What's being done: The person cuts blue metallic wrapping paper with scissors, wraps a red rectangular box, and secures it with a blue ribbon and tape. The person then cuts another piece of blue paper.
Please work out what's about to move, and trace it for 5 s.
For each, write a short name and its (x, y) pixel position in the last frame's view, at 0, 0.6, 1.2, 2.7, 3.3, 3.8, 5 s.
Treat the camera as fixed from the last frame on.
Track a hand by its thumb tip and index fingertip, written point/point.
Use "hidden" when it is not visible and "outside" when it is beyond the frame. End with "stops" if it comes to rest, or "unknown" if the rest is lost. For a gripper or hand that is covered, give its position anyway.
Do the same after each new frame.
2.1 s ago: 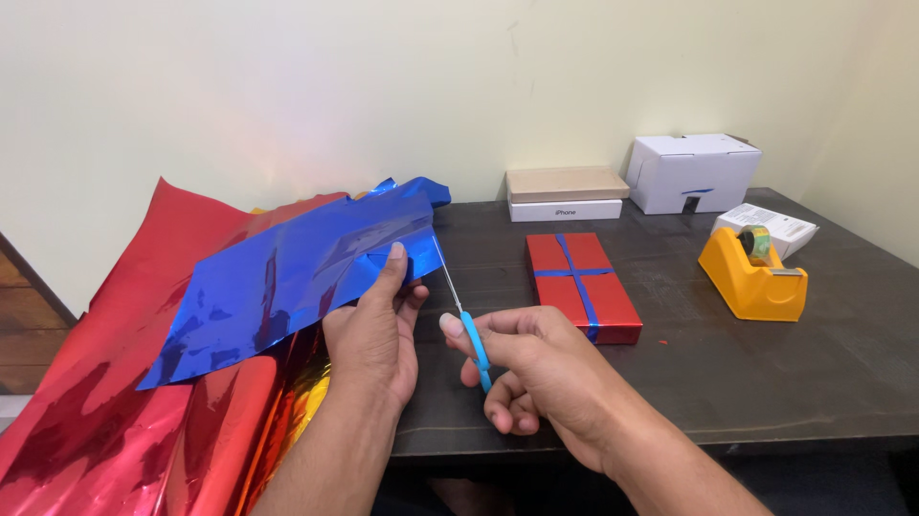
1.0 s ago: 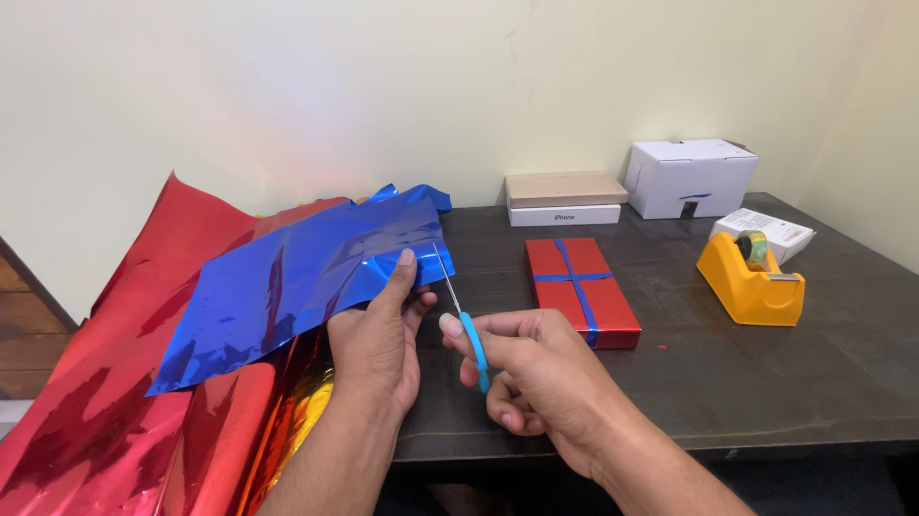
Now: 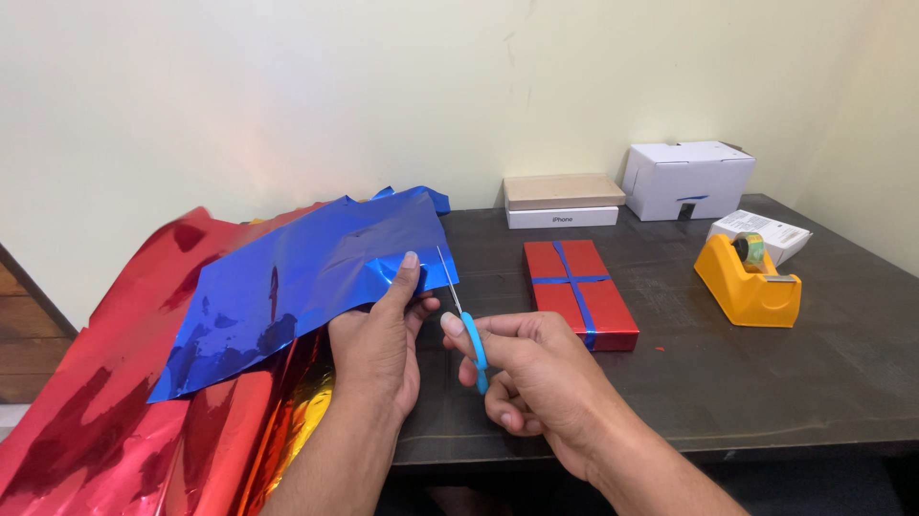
left hand: (411, 260)/(394, 251) (411, 260)/(393, 251) (414, 255)/(410, 258) (421, 264)/(412, 263) (416, 258)/(416, 261) (428, 265)/(417, 261) (437, 267)/(422, 266)
right hand: (449, 320)/(469, 374) (449, 322)/(472, 375) (450, 328)/(456, 363) (454, 319)/(451, 343) (456, 322)/(453, 348) (456, 322)/(456, 349) (456, 314)/(454, 341)

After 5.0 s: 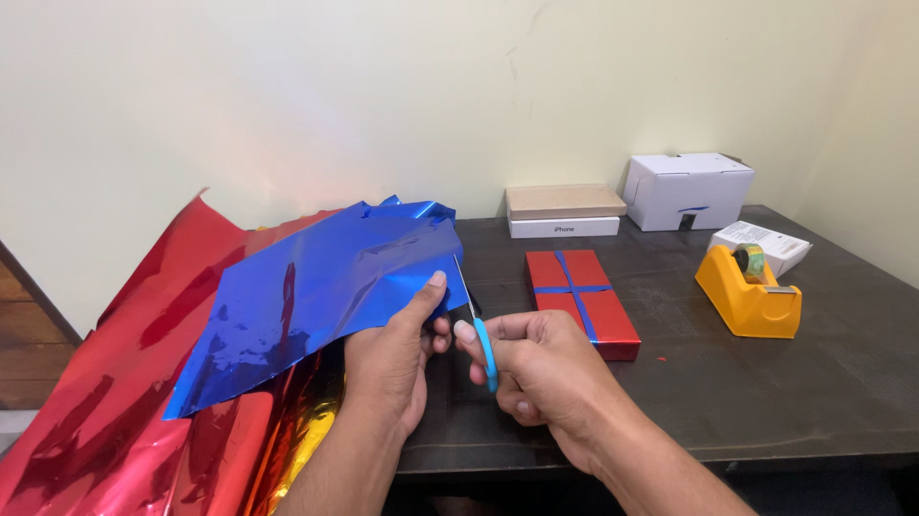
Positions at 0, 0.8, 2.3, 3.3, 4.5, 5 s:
blue metallic wrapping paper: (324, 291) (329, 296) (337, 287) (342, 284) (348, 289) (351, 290)
blue-handled scissors: (478, 324) (480, 314) (479, 297) (480, 291) (478, 277) (481, 278)
right hand: (460, 327)/(457, 354) (462, 314)/(468, 353) (462, 298)/(476, 336) (460, 291)/(478, 331) (457, 274)/(478, 318) (461, 275)/(479, 317)

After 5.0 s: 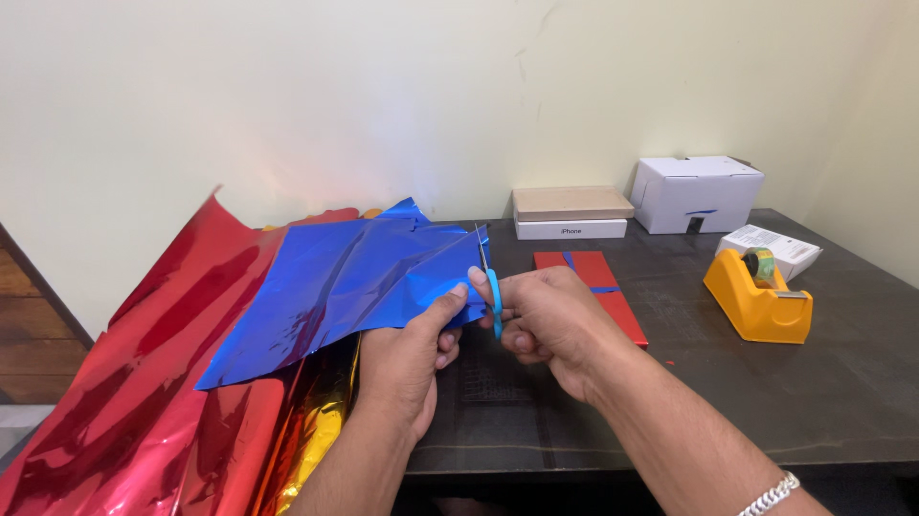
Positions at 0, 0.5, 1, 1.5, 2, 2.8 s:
blue-handled scissors: (491, 277) (492, 278) (493, 271) (496, 267) (501, 264) (509, 260)
left hand: (462, 291)/(449, 281) (461, 293)/(448, 283) (465, 294)/(452, 285) (469, 294)/(456, 287) (474, 296)/(458, 292) (478, 305)/(462, 298)
right hand: (471, 273)/(489, 316) (470, 275)/(494, 314) (469, 267)/(503, 304) (474, 262)/(500, 298) (479, 259)/(502, 297) (486, 258)/(513, 292)

